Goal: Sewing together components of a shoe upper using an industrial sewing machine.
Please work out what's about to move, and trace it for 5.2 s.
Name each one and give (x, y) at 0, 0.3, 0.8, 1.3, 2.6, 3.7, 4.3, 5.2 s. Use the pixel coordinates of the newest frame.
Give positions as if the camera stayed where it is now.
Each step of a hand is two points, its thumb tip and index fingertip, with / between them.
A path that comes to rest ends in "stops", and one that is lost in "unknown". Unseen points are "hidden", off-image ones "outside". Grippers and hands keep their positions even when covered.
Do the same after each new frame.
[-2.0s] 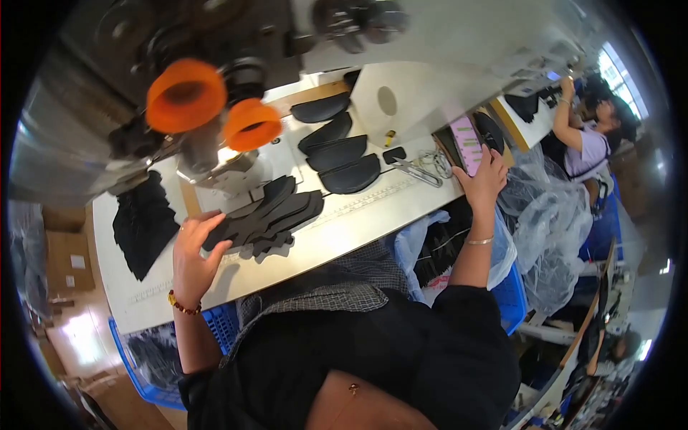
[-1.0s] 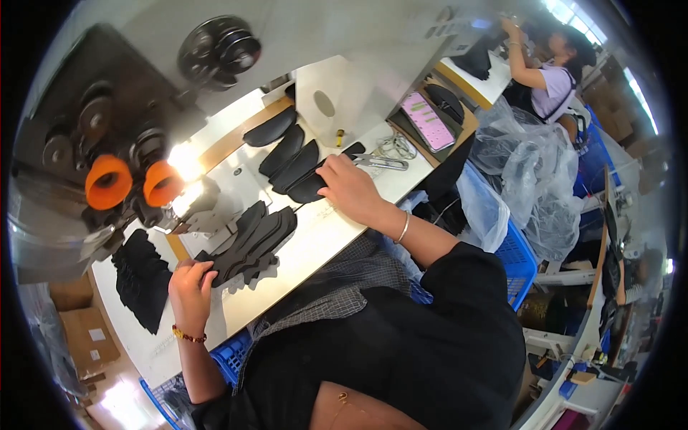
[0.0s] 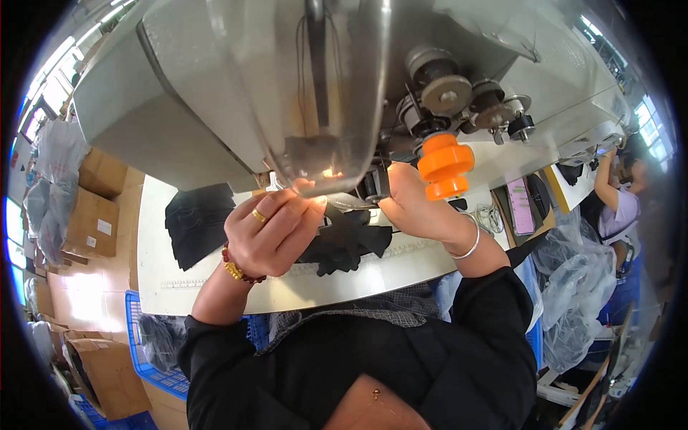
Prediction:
black curved fabric strip: (333, 213) (340, 226) (336, 228) (335, 219) (340, 210) (334, 227) (328, 210) (327, 218)
left hand: (304, 211)/(314, 204) (302, 214)/(312, 204) (304, 208)/(307, 203) (299, 210)/(303, 202) (309, 213)/(316, 198) (306, 218)/(309, 209) (301, 216)/(299, 201) (299, 214)/(307, 200)
right hand: (375, 195)/(377, 194) (371, 200)/(367, 200) (370, 196)/(370, 192) (369, 191)/(381, 196) (366, 196)/(382, 197) (365, 220)/(364, 218) (347, 214)/(351, 217) (353, 211)/(340, 206)

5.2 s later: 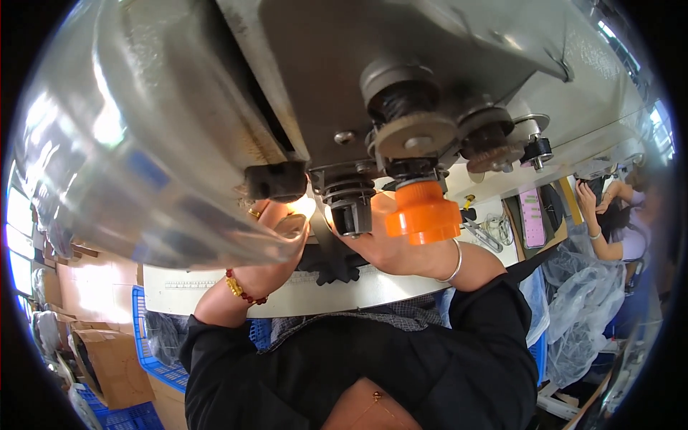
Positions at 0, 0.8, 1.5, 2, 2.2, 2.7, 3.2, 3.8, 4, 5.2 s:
left hand: (297, 225)/(305, 212) (299, 228)/(299, 217) (303, 235)/(309, 227) (310, 232)/(316, 230) (301, 223)/(313, 213) (310, 219)/(311, 205) (294, 226)/(298, 207) (299, 219)/(303, 200) (275, 181)/(273, 168) (192, 249)/(181, 240)
right hand: (351, 225)/(336, 220) (350, 225)/(343, 216) (354, 216)/(344, 209) (351, 223)/(351, 212) (346, 225)/(349, 210) (354, 222)/(350, 213) (352, 217)/(333, 206) (356, 214)/(338, 197) (353, 213)/(338, 197) (427, 251)/(432, 244)

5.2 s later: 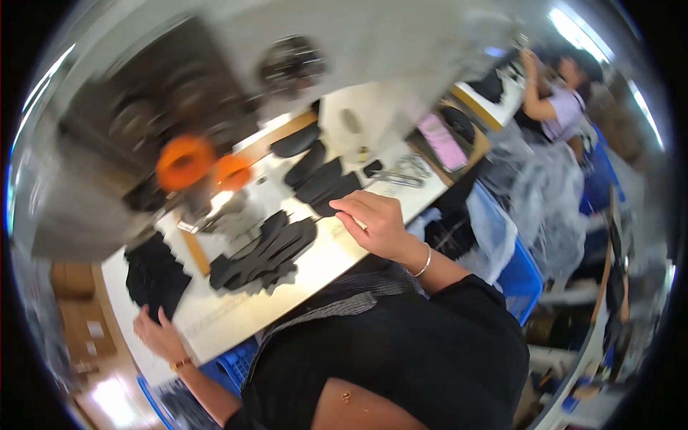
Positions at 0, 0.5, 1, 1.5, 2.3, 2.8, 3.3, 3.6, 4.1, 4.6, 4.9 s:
black half-moon fabric piece: (337, 193) (337, 193) (337, 193) (337, 202) (316, 198) (248, 202) hidden hidden hidden hidden hidden
black curved fabric strip: (254, 249) (254, 249) (254, 249) (254, 253) (262, 251) (245, 260) (254, 245) (248, 243) (247, 237) (257, 243) (263, 240)
left hand: (158, 314)/(146, 310) (196, 304)/(183, 292) (225, 303)/(213, 284) (226, 288)/(219, 274) (229, 276)/(227, 270) (212, 275)/(212, 268) (208, 244)/(209, 243) (216, 247)/(211, 246) (211, 246)/(207, 239) (211, 244)/(211, 240) (213, 239)/(215, 226)
right hand: (342, 216)/(342, 208) (440, 151)/(460, 145) (433, 149)/(453, 128) (353, 210)/(343, 194) (322, 190)/(318, 187) (265, 194)/(261, 195) (261, 207)/(254, 206) (254, 215)/(261, 207) (263, 205)/(273, 200) (273, 196)/(290, 193) (272, 201)/(288, 188)

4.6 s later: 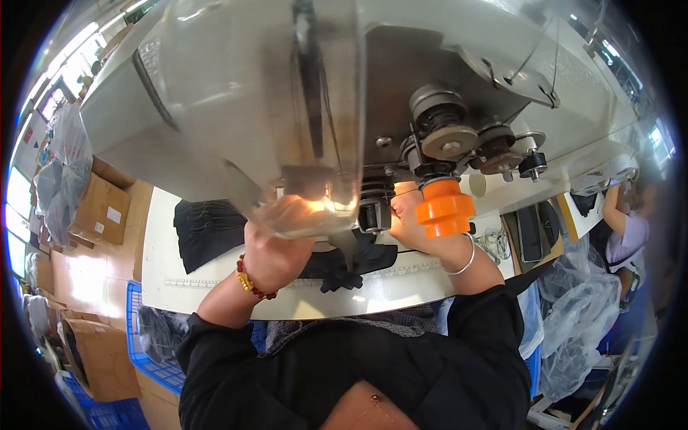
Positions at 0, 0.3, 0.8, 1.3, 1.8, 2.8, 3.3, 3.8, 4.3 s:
black curved fabric strip: (347, 247) (355, 248) (356, 247) (375, 253) (387, 253) (342, 251) (350, 251) (339, 234) (337, 248)
left hand: (306, 226)/(310, 224) (312, 224)/(324, 215) (308, 225)/(315, 222) (323, 234)/(321, 242) (318, 228)/(315, 228) (313, 230)/(317, 223) (320, 231)/(324, 222) (306, 220)/(310, 214) (321, 233)/(321, 227)
right hand: (388, 214)/(405, 221) (377, 216)/(396, 211) (384, 215)/(392, 207) (384, 215)/(400, 220) (377, 233)/(372, 230) (369, 233)/(370, 231) (367, 242)/(352, 233) (365, 240)/(357, 231) (365, 239)/(347, 230)

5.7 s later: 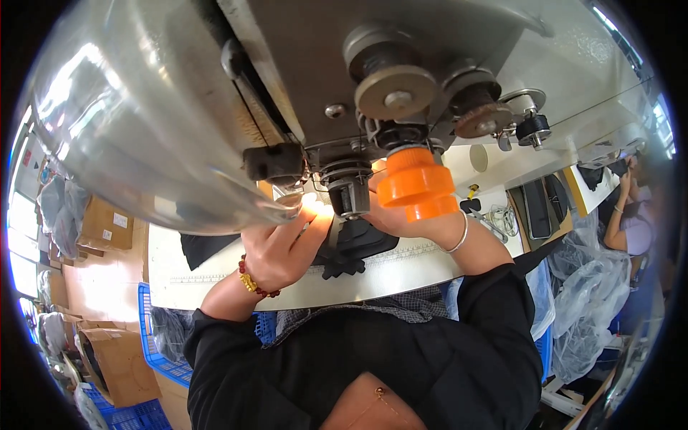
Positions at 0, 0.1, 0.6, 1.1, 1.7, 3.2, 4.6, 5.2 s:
black half-moon fabric piece: hidden hidden hidden hidden hidden (419, 216) (353, 190) hidden
black curved fabric strip: hidden hidden hidden hidden hidden (322, 237) (319, 239) (345, 232)
left hand: (309, 229)/(317, 218) (309, 230)/(318, 217) (317, 223)/(326, 214) (299, 207)/(300, 193) (296, 211)/(296, 196) (196, 188)/(200, 183) (280, 245)/(285, 238) (290, 215)/(290, 216)
right hand: (363, 205)/(358, 197) (360, 205)/(358, 196) (351, 219)/(344, 210) (348, 225)/(356, 213) (356, 213)/(346, 204) (429, 232)/(430, 214) (359, 190)/(363, 185) (355, 205)/(363, 202)

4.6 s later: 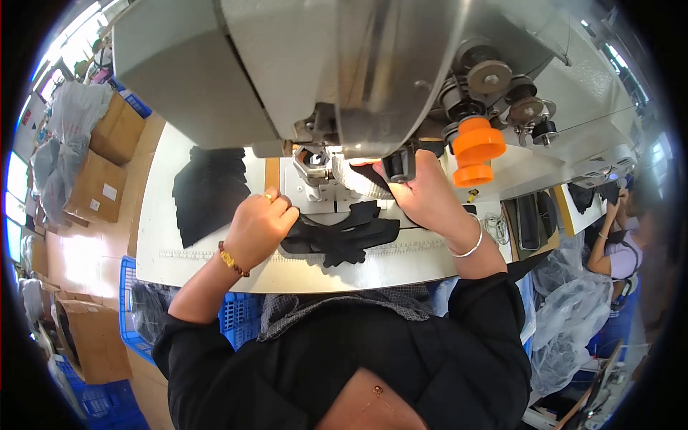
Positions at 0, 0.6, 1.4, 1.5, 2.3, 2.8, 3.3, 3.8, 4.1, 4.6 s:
black curved fabric strip: (323, 224) (355, 217) (357, 209) (357, 209) (358, 228) (376, 229) (349, 199) (360, 228) (345, 214) (328, 209)
left hand: (285, 225)/(291, 218) (305, 192)/(307, 192) (308, 187)/(323, 175) (308, 186)/(323, 173) (318, 190)/(325, 172) (317, 195)/(329, 184) (318, 196)/(319, 181) (325, 197)/(332, 195) (313, 194)/(317, 180) (311, 195)/(308, 184)
right hand: (377, 176)/(381, 172) (369, 191)/(376, 189) (377, 184)/(396, 186) (377, 184)/(396, 186) (377, 190)/(387, 185) (370, 204)/(380, 202) (368, 202)/(365, 199) (380, 211)/(389, 205) (377, 204)/(362, 196) (361, 216)/(386, 180)

